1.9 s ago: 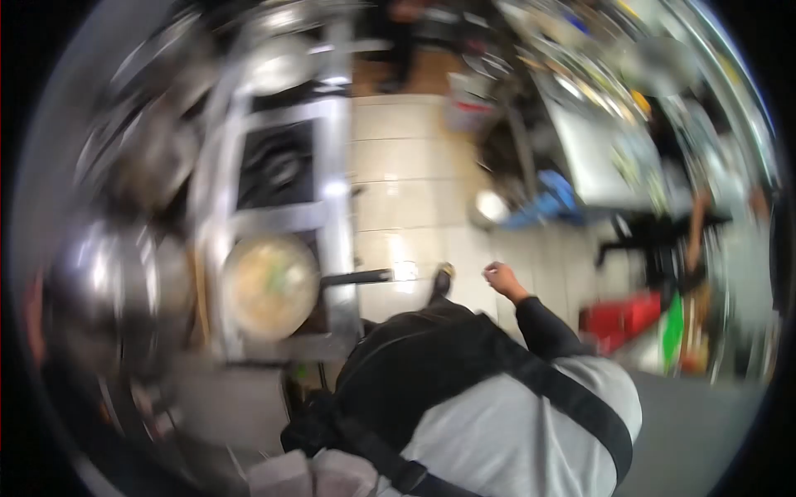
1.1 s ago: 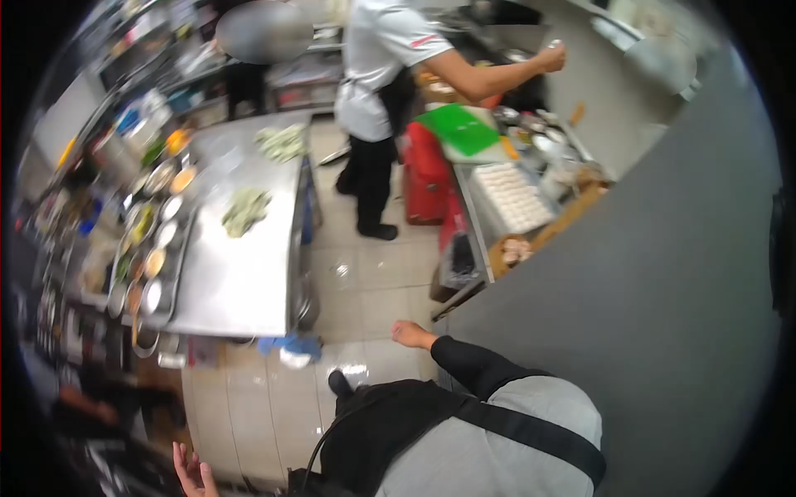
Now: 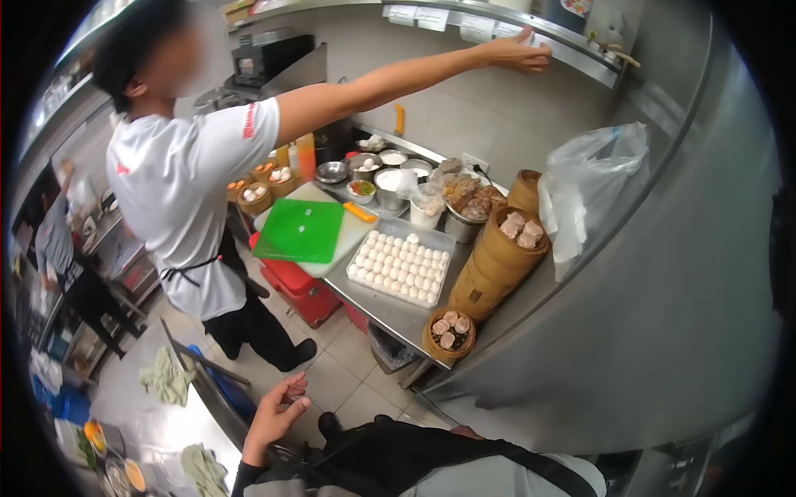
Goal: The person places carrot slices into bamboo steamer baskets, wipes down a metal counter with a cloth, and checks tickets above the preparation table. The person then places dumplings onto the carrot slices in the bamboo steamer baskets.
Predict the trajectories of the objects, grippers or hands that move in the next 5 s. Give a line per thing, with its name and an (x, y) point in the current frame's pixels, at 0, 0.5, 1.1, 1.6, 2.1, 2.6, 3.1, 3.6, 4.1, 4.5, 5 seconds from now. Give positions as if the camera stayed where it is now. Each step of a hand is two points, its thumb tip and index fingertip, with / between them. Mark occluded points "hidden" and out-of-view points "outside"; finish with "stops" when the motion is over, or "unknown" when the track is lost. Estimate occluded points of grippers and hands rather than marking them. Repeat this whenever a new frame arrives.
white paper order ticket: (402, 15) (402, 15) (402, 15) (402, 15) (390, 15) (447, 42) (460, 48) (462, 47) (487, 47) (498, 45) (508, 35)
left hand: (309, 403)/(301, 376) (265, 339)/(269, 322) (267, 345)/(273, 332) (251, 340)/(254, 329) (336, 195)/(339, 191) (260, 359)/(262, 355) (254, 377)/(252, 371) (252, 381)/(247, 373) (253, 380)/(249, 373) (251, 378)/(248, 371) (269, 376)/(265, 368)
right hand: (446, 439)/(448, 436) (408, 448)/(416, 444) (405, 439)/(411, 437) (357, 140)/(361, 141) (388, 21)/(392, 23) (442, 50)/(447, 52) (454, 58)/(459, 58) (457, 56)/(462, 58) (480, 54)/(486, 56) (492, 53)/(498, 55) (507, 37)/(510, 44)

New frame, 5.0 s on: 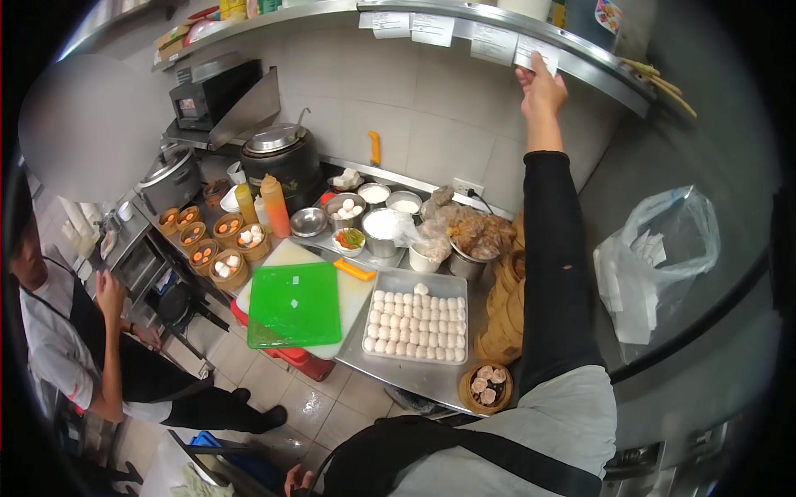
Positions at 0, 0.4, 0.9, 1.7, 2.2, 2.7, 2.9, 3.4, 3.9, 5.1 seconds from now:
grey refrigerator door: hidden hidden hidden (702, 463) hidden outside outside outside outside hidden
left hand: (309, 468)/(300, 461) (319, 458)/(316, 448) (400, 440)/(399, 437) (714, 452)/(727, 426) unknown
right hand: (537, 58)/(537, 65) (419, 367)/(421, 361) outside outside (626, 483)/(627, 476) (608, 466)/(609, 460) (665, 452)/(665, 446) (656, 441)/(653, 438) outside/(582, 496) (695, 449)/(715, 433)

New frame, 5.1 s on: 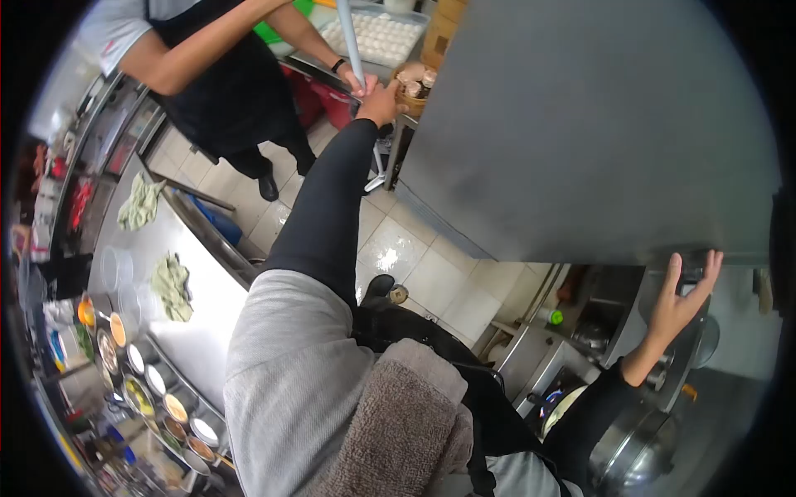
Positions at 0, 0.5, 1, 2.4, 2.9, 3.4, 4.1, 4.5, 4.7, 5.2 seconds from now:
domed steel steamer lid: (649, 452) (649, 452) (649, 452) hidden (682, 435) (682, 418) (640, 465) (640, 465) hidden hidden
bamboo steamer basket with pink dumplings: (414, 84) (374, 128) (544, 287) hidden (625, 476) hidden hidden hidden hidden hidden
left hand: (404, 110)/(397, 85) (359, 154)/(356, 136) (515, 294)/(530, 280) unknown
right hand: (677, 255)/(712, 249) (489, 268)/(497, 251) (531, 324)/(544, 314) unknown

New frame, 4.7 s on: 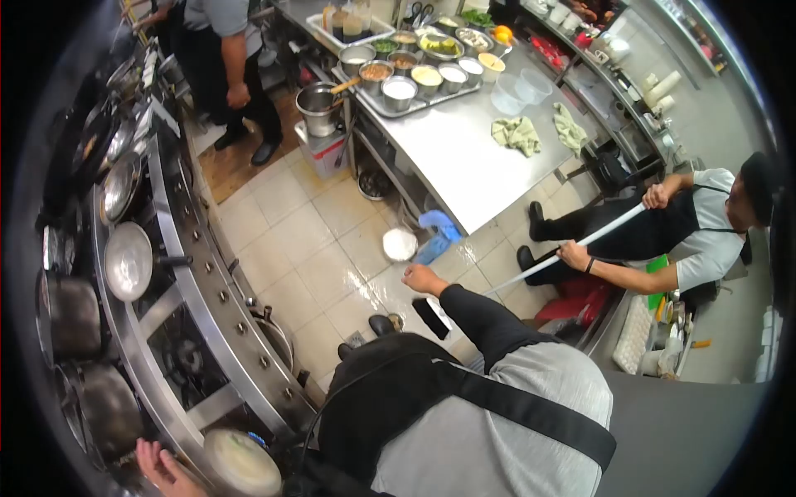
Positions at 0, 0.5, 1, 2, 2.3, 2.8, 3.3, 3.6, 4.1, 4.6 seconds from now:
white paper bowl: hidden hidden hidden outside outside outside (614, 95) (653, 192) (664, 265) (664, 265)
left hand: (162, 449)/(142, 442) (253, 252)/(252, 239) (459, 196)/(449, 177) (506, 12)/(500, 9) (488, 0)/outside outside (606, 80)/(606, 80) (652, 161)/(648, 166) (690, 192)/(689, 193) (722, 222)/(727, 207)
right hand: (402, 281)/(407, 277) (432, 282)/(439, 285) (491, 359)/(491, 361) (588, 251)/(588, 255) (589, 255)/(586, 258) (599, 231)/(599, 233) (625, 147)/(629, 138) (653, 195)/(656, 195) (669, 250)/(680, 269) (687, 230)/(693, 241)

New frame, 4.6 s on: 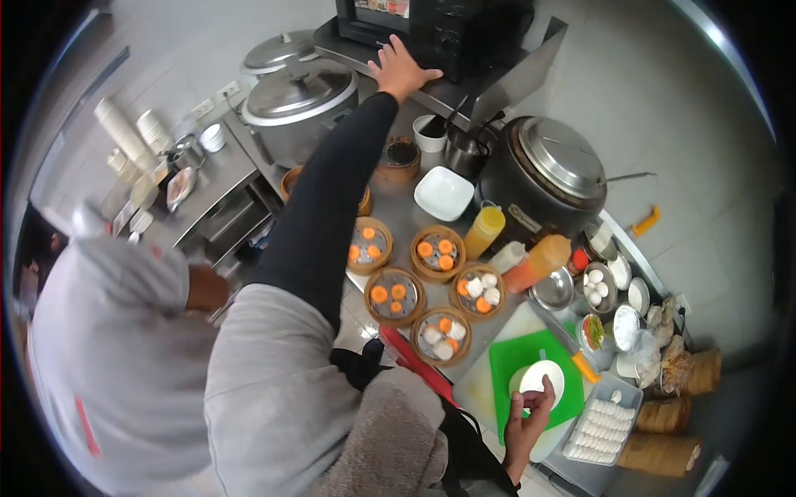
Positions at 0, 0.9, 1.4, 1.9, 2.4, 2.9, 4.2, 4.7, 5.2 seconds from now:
white paper bowl: (539, 384) (539, 384) (539, 384) (539, 384) (539, 384) (539, 384) (536, 385) outside outside
black microwave door: (379, 19) (297, 36) (342, 27) (394, 22) (509, 59) stops
clear plastic noodle bag: hidden hidden hidden (496, 241) (608, 379) (583, 385) (553, 341) (538, 401) outside
left hand: (438, 74)/(390, 36) (301, 81)/(283, 55) unknown
right hand: (517, 396)/(546, 377) (387, 14)/(393, 7) unknown

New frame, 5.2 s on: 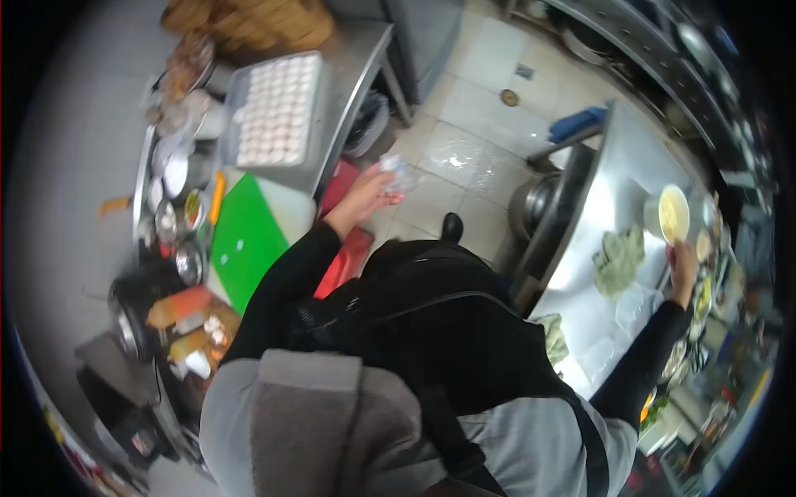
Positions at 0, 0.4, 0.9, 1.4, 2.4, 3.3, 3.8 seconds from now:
handful of white dumplings: hidden hidden hidden (254, 146) (275, 138) (256, 129) (256, 128)
handful of white dumplings: hidden hidden hidden hidden (266, 104) (250, 108) (247, 111)
left hand: (392, 182)/(394, 166) (382, 132)/(361, 127) (375, 158)/(371, 145) (345, 218)/(336, 210) (269, 138)/(257, 134) (246, 127)/(235, 123) (244, 134)/(235, 125)
right hand: (680, 238)/(676, 241) (663, 238)/(660, 237) (446, 102)/(448, 102) (237, 130)/(233, 123) (278, 109)/(266, 107) (255, 104)/(242, 112) (258, 103)/(236, 112)

